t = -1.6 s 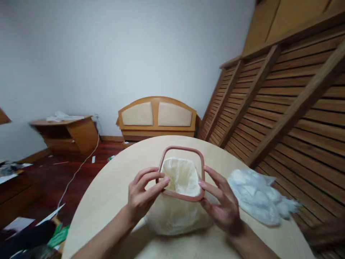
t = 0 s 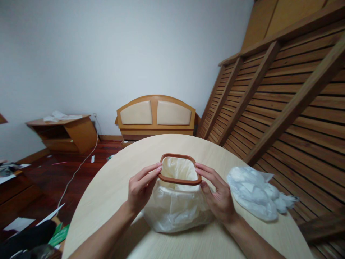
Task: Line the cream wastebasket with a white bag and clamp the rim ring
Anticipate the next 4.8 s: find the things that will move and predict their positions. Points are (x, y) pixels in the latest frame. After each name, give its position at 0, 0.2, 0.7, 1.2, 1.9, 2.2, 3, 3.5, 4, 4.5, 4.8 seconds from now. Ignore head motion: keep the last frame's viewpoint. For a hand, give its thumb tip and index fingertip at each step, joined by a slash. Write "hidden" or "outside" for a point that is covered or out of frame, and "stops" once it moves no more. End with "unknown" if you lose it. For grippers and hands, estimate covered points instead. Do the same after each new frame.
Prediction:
brown rim ring: (180, 169) (179, 169) (179, 170) (179, 170) (179, 174) stops
left hand: (156, 175)/(163, 169) (156, 175)/(162, 168) (156, 175)/(162, 170) (156, 174)/(162, 170) (156, 181)/(164, 177) (156, 182)/(163, 179) (157, 193)/(164, 179) (165, 179)/(170, 177) (165, 180)/(170, 169) (167, 183)/(169, 164) (167, 183)/(170, 165)
right hand: (200, 180)/(194, 171) (200, 181)/(195, 171) (200, 180)/(194, 172) (200, 181)/(194, 170) (202, 186)/(194, 176) (202, 188)/(193, 178) (201, 189)/(192, 181) (195, 187)/(188, 180) (194, 188)/(192, 162) (194, 190)/(190, 164) (194, 191)/(190, 166)

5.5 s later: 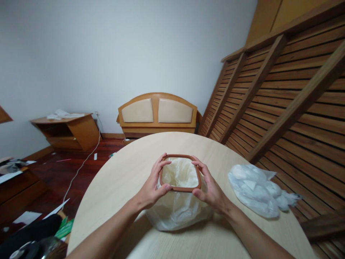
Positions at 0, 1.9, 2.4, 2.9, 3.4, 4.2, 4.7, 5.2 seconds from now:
brown rim ring: (181, 173) (182, 154) (182, 154) (180, 154) (182, 145) (211, 130) (221, 134) (223, 134)
cream wastebasket: (180, 193) (182, 171) (182, 171) (179, 173) (183, 165) (210, 145) (218, 147) (220, 148)
white plastic liner bag: (179, 207) (181, 179) (182, 181) (182, 186) (185, 175) (211, 151) (217, 153) (218, 153)
left hand: (170, 187)/(172, 163) (176, 186)/(163, 165) (176, 189)/(163, 165) (175, 189)/(166, 165) (177, 192)/(168, 166) (173, 186)/(172, 175) stops
right hand: (192, 193)/(191, 163) (189, 186)/(195, 162) (186, 192)/(202, 162) (182, 168)/(175, 163) (189, 152)/(185, 152) (217, 135)/(213, 135) (227, 139)/(224, 138) (231, 141)/(227, 140)

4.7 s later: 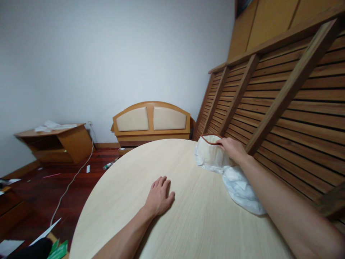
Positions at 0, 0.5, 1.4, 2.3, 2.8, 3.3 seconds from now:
brown rim ring: (212, 140) (214, 140) (217, 140) (217, 140) (216, 142) (179, 161)
cream wastebasket: (211, 153) (213, 153) (216, 152) (216, 152) (212, 151) (174, 167)
white plastic liner bag: (211, 158) (212, 158) (214, 157) (214, 157) (209, 156) (167, 168)
left hand: (172, 192)/(170, 181) (173, 193)/(170, 182) (182, 193)/(180, 178) (181, 194)/(181, 180) (179, 192)/(178, 175) (177, 184)/(159, 164)
right hand: (219, 145)/(215, 144) (222, 146)/(218, 145) (185, 191)/(185, 177) (189, 183)/(188, 173) (213, 149)/(210, 146) (183, 177)/(181, 174)

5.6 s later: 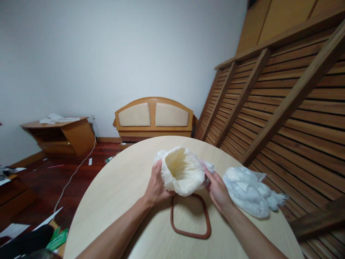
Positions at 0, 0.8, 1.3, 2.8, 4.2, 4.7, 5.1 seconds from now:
cream wastebasket: (180, 170) (180, 158) (179, 164) (181, 161) stops
white plastic liner bag: (182, 173) (177, 179) (180, 161) (179, 165) (180, 181) (177, 172) (185, 182)
left hand: (174, 188)/(160, 162) (171, 182)/(165, 163) (174, 182)/(170, 169) (140, 155)/(140, 147) (170, 184)/(174, 193) (175, 183)/(171, 162) (178, 202)/(182, 201)
right hand: (204, 167)/(199, 164) (193, 216)/(183, 215) (197, 178)/(191, 176) (212, 167)/(210, 170) (186, 195)/(198, 168) (188, 198)/(178, 179) (189, 199)/(185, 175)

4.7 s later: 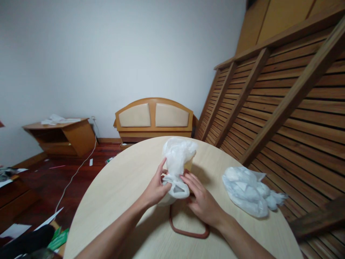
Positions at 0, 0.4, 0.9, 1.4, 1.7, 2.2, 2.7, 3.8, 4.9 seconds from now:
white plastic liner bag: (176, 171) (183, 181) (184, 196) (135, 177) (136, 181) (116, 179) (121, 180) stops
knotted white plastic bag: (250, 191) (250, 191) (250, 191) (250, 190) (229, 185) (217, 180) (191, 194) (182, 204) (177, 207)
left hand: (174, 183)/(170, 162) (176, 201)/(180, 200) (181, 205)/(185, 175) (132, 173)/(132, 169) (143, 173)/(139, 154) (147, 176)/(144, 167) (185, 195)/(185, 178) (186, 191)/(184, 192) (182, 188)/(183, 175)
right hand: (187, 198)/(177, 178) (187, 198)/(183, 175) (182, 200)/(179, 187) (228, 172)/(236, 169) (219, 171)/(222, 168) (228, 173)/(229, 167) (202, 181)/(203, 178) (198, 193)/(197, 194) (190, 189)/(189, 177)

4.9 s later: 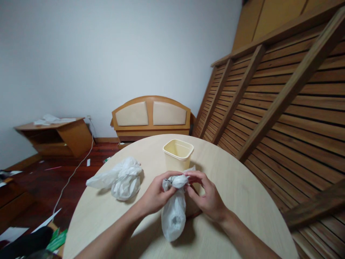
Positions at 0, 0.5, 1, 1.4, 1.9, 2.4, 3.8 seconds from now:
knotted white plastic bag: (175, 204) (163, 182) (177, 137) (179, 140) (179, 149) (178, 153) (175, 155)
right hand: (188, 185)/(187, 174) (184, 187)/(187, 161) (191, 137)/(198, 126) (187, 140)/(194, 126) (184, 149)/(183, 143) (184, 157)/(183, 156) (187, 144)/(180, 142)

